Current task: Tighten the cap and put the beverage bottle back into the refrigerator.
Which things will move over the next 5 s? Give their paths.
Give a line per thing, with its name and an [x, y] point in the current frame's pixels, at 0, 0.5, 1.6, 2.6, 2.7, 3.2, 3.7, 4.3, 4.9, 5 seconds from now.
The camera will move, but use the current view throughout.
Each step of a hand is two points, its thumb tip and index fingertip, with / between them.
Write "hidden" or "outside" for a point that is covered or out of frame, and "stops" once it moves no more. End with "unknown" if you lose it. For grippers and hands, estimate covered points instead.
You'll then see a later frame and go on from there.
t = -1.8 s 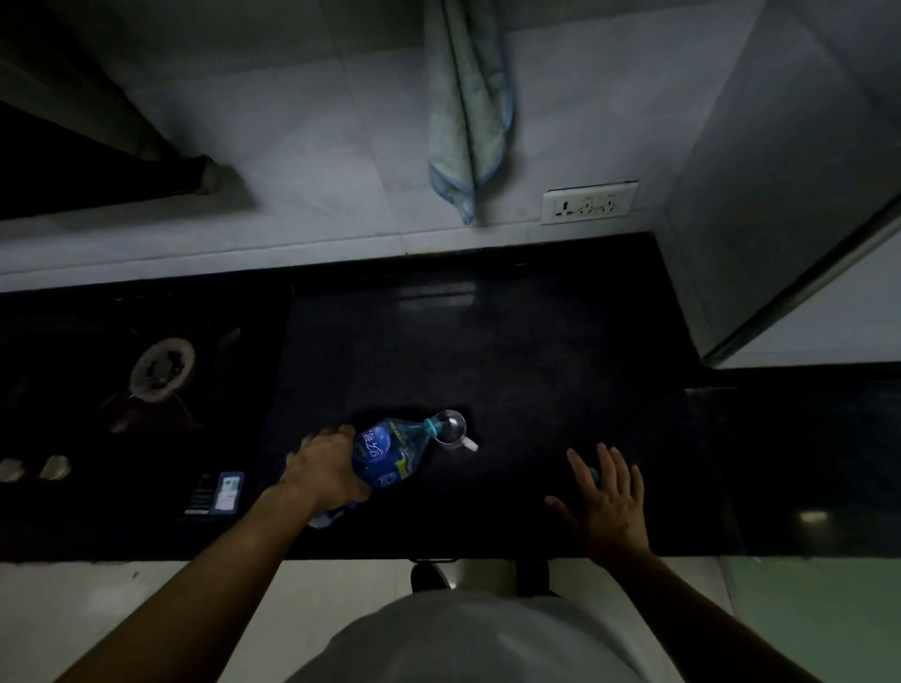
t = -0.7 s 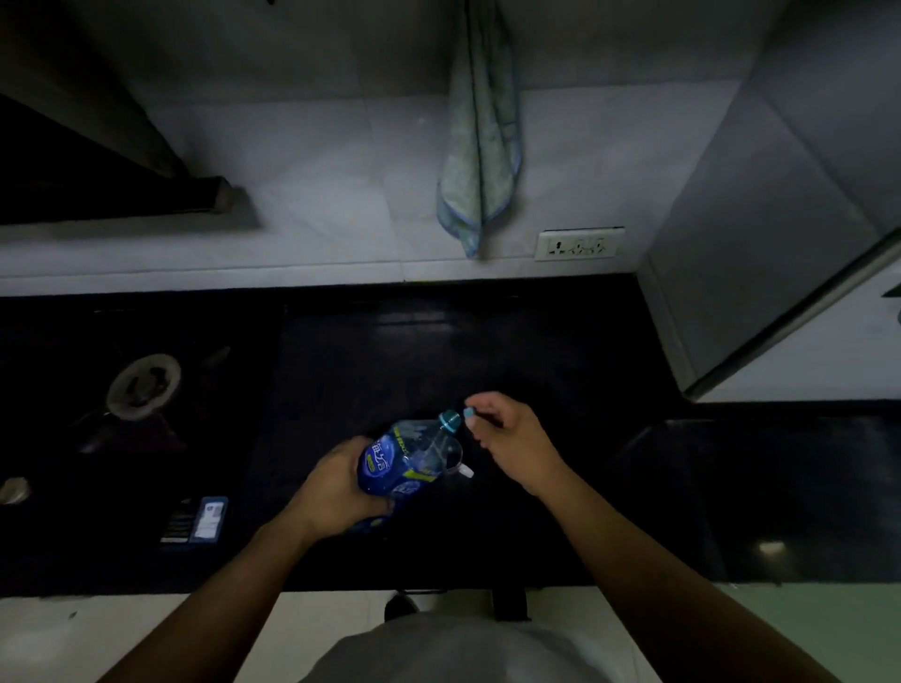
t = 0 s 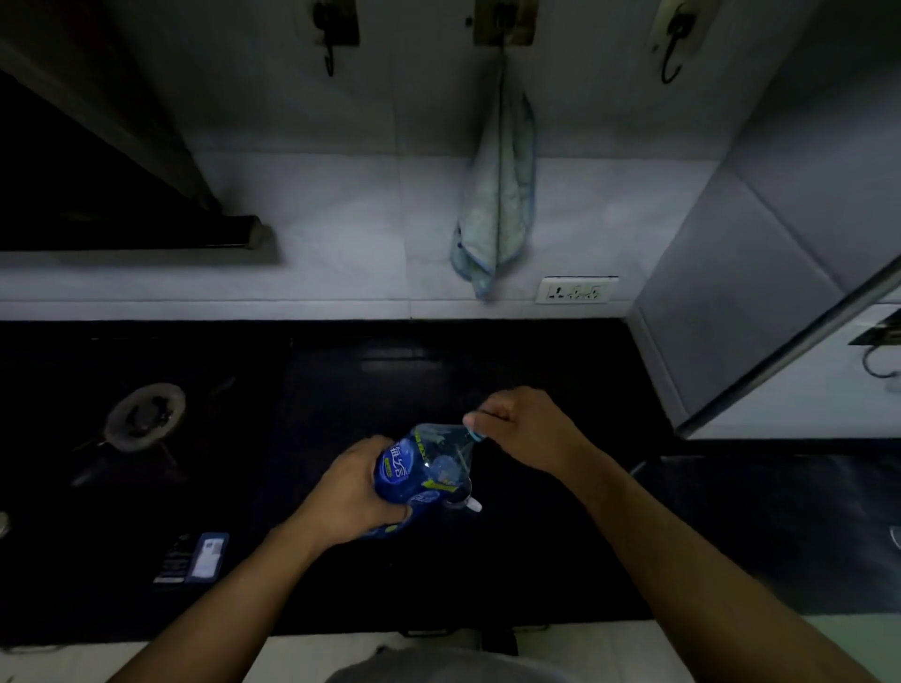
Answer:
blue-labelled plastic beverage bottle: [418, 470] [420, 449] [424, 468] [436, 444] [423, 432] [354, 422] outside hidden hidden hidden
light blue bottle cap: [476, 425] [481, 402] [494, 414] [473, 372] [471, 368] [359, 314] outside hidden hidden hidden
left hand: [407, 515]/[403, 460] [411, 495]/[407, 442] [403, 503]/[421, 449] [427, 493]/[421, 433] [417, 484]/[409, 425] [355, 472]/[338, 412] outside unknown
right hand: [467, 417]/[484, 431] [469, 402]/[480, 412] [464, 409]/[501, 416] [472, 362]/[509, 410] [471, 372]/[496, 408] [374, 471]/[378, 414] outside/[87, 617] unknown

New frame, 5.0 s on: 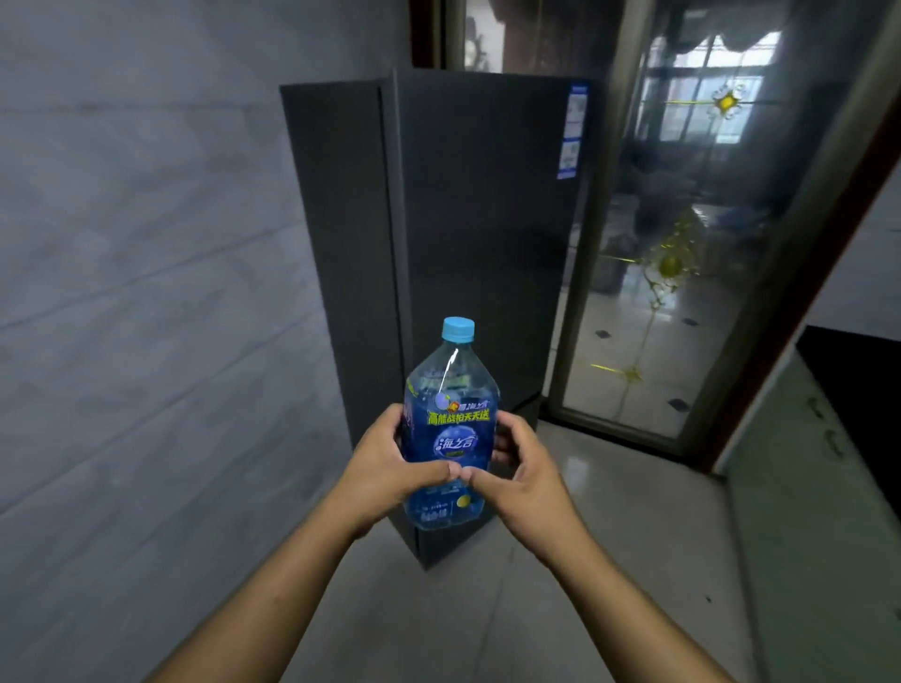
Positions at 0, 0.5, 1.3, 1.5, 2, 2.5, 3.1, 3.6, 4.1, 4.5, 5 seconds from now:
blue-labelled plastic beverage bottle: [450, 432] [391, 324] [344, 255] [337, 251] [343, 255] [377, 254] [439, 263] [493, 269] [510, 254] [490, 217] [479, 219]
light blue bottle cap: [458, 330] [386, 249] [346, 194] [339, 192] [344, 195] [385, 193] [456, 198] [509, 202] [524, 193] [494, 167] [478, 180]
dark grey upper refrigerator door: [486, 253] [486, 253] [486, 253] [483, 229] [488, 235] [524, 264] [562, 265] [616, 275] [632, 271] [652, 258] [675, 242]
left hand: [461, 476]/[431, 421] [401, 347]/[379, 317] [344, 269]/[336, 249] [337, 266]/[329, 246] [342, 271]/[334, 251] [369, 267]/[379, 253] [430, 276]/[441, 258] [491, 282]/[490, 265] [512, 265]/[506, 250] [498, 228]/[489, 218] [493, 225]/[472, 223]
right hand: [460, 473]/[476, 416] [403, 346]/[409, 310] [358, 279]/[368, 257] [398, 296]/[392, 271] [411, 286]/[404, 277] [468, 327]/[446, 277] [499, 251]/[523, 224] [573, 230]/[597, 198] [598, 203]/[620, 194] [570, 202]/[591, 191] [615, 202]/[627, 195]

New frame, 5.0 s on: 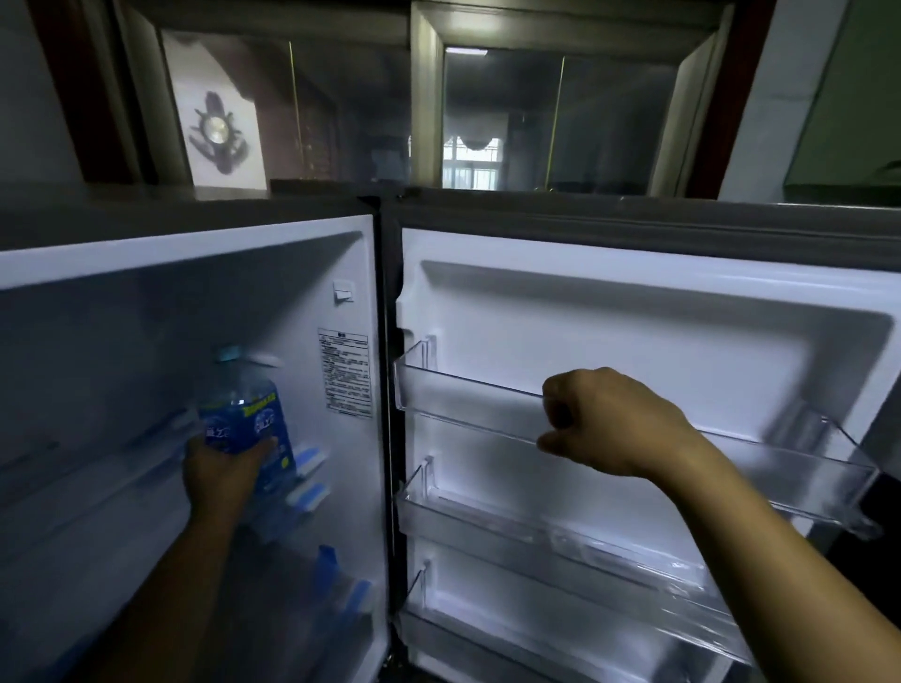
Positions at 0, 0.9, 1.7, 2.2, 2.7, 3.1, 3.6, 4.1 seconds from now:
blue-labelled plastic beverage bottle: [245, 427] [237, 402] [234, 411] [234, 411] [234, 411] [234, 411] hidden hidden
dark grey upper refrigerator door: [619, 451] [605, 431] [679, 546] outside hidden hidden hidden outside
left hand: [276, 441]/[231, 435] [263, 433]/[225, 425] [612, 528]/[576, 441] outside/[605, 595] outside unknown
right hand: [541, 436]/[568, 425] [553, 431]/[575, 421] [602, 527]/[636, 487] outside unknown

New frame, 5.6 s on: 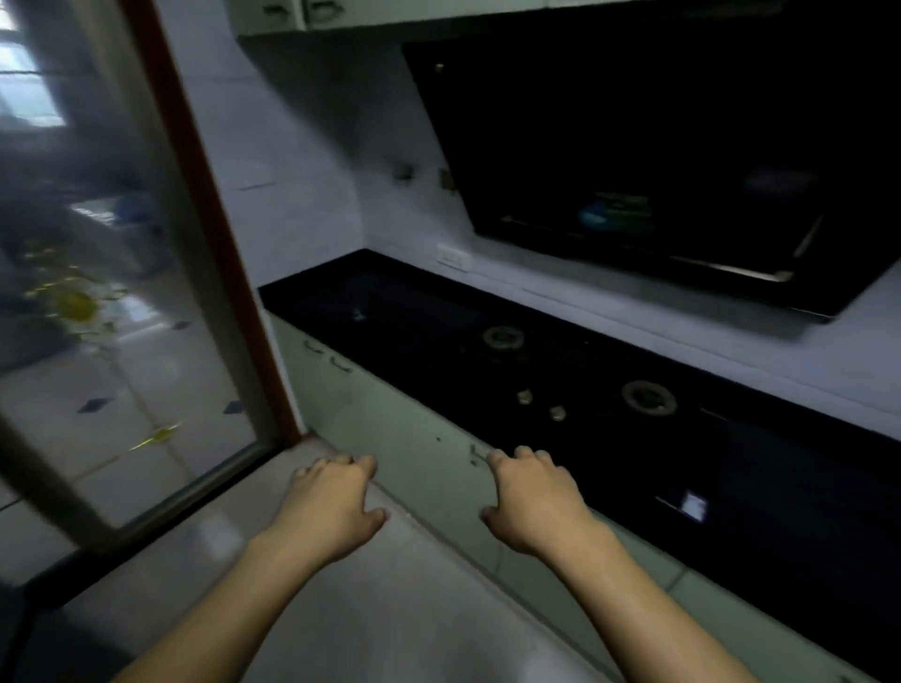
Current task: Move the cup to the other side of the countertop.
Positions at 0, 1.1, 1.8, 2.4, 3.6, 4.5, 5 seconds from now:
small clear cup with handle: hidden outside outside outside outside [669, 451] [537, 397]
left hand: [394, 504]/[375, 468] [849, 508]/[824, 477] outside outside outside [660, 472]/[664, 462] [534, 414]/[538, 406]
right hand: [483, 505]/[492, 459] outside outside outside outside [695, 468]/[698, 475] [559, 406]/[565, 416]

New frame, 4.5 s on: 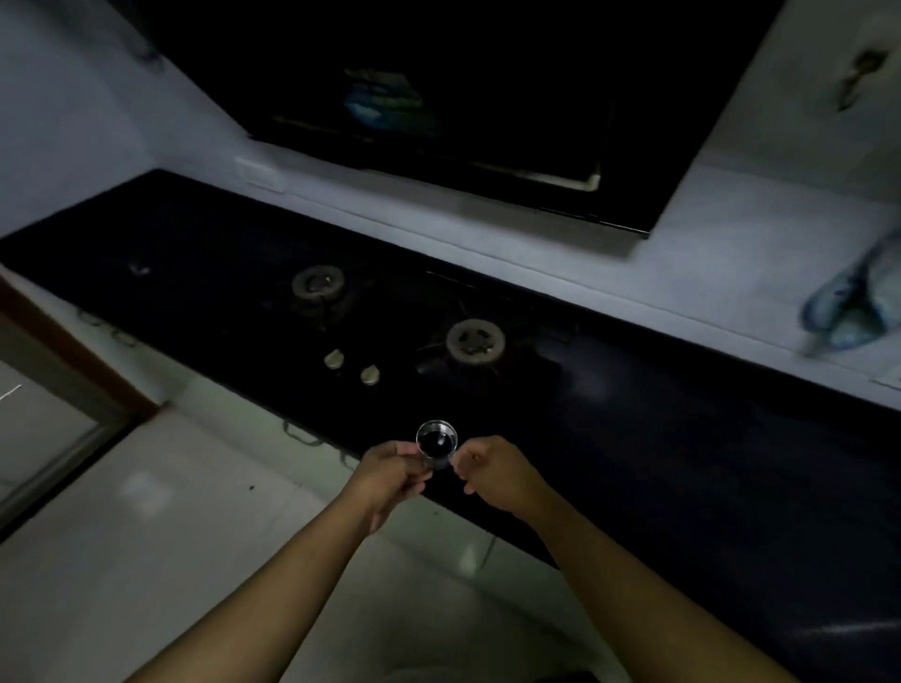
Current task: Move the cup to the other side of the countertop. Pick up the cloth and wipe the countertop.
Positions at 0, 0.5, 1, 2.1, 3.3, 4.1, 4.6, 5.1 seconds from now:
small clear cup with handle: [436, 442] [270, 391] [151, 345] [85, 257] [133, 271] [99, 254] [73, 241] hidden
left hand: [425, 469]/[430, 456] [269, 419]/[268, 410] [152, 371]/[149, 362] [83, 277]/[96, 280] [132, 280]/[138, 285] [98, 245]/[108, 243] [137, 298]/[163, 286] [218, 429]/[248, 410]
right hand: [460, 462]/[455, 477] [303, 402]/[307, 416] [184, 346]/[179, 355] [108, 267]/[103, 274] [154, 287]/[153, 294] [125, 248]/[139, 248] [166, 320]/[195, 309] [243, 485]/[278, 482]

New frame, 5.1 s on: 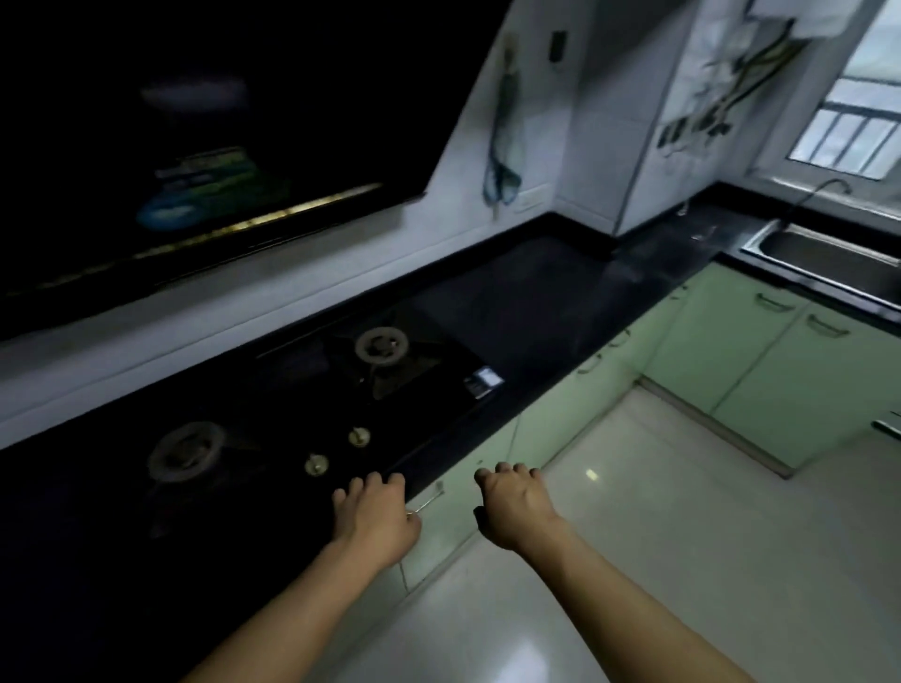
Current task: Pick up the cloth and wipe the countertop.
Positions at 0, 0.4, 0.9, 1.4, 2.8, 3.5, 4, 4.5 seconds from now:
pale green cloth with blue trim: [503, 145] [503, 145] [503, 145] [503, 145] [501, 151] [551, 107] [573, 252] [573, 326]
left hand: [418, 514]/[399, 494] [520, 431]/[503, 417] [571, 340]/[559, 332] [603, 287]/[589, 285] [515, 94]/[512, 103] [570, 40]/[574, 44] [585, 206]/[591, 206] [598, 325]/[573, 322]
right hand: [481, 505]/[485, 480] [571, 431]/[574, 417] [615, 345]/[617, 336] [628, 286]/[622, 279] [523, 102]/[517, 108] [584, 45]/[585, 50] [585, 203]/[591, 207] [607, 306]/[602, 313]

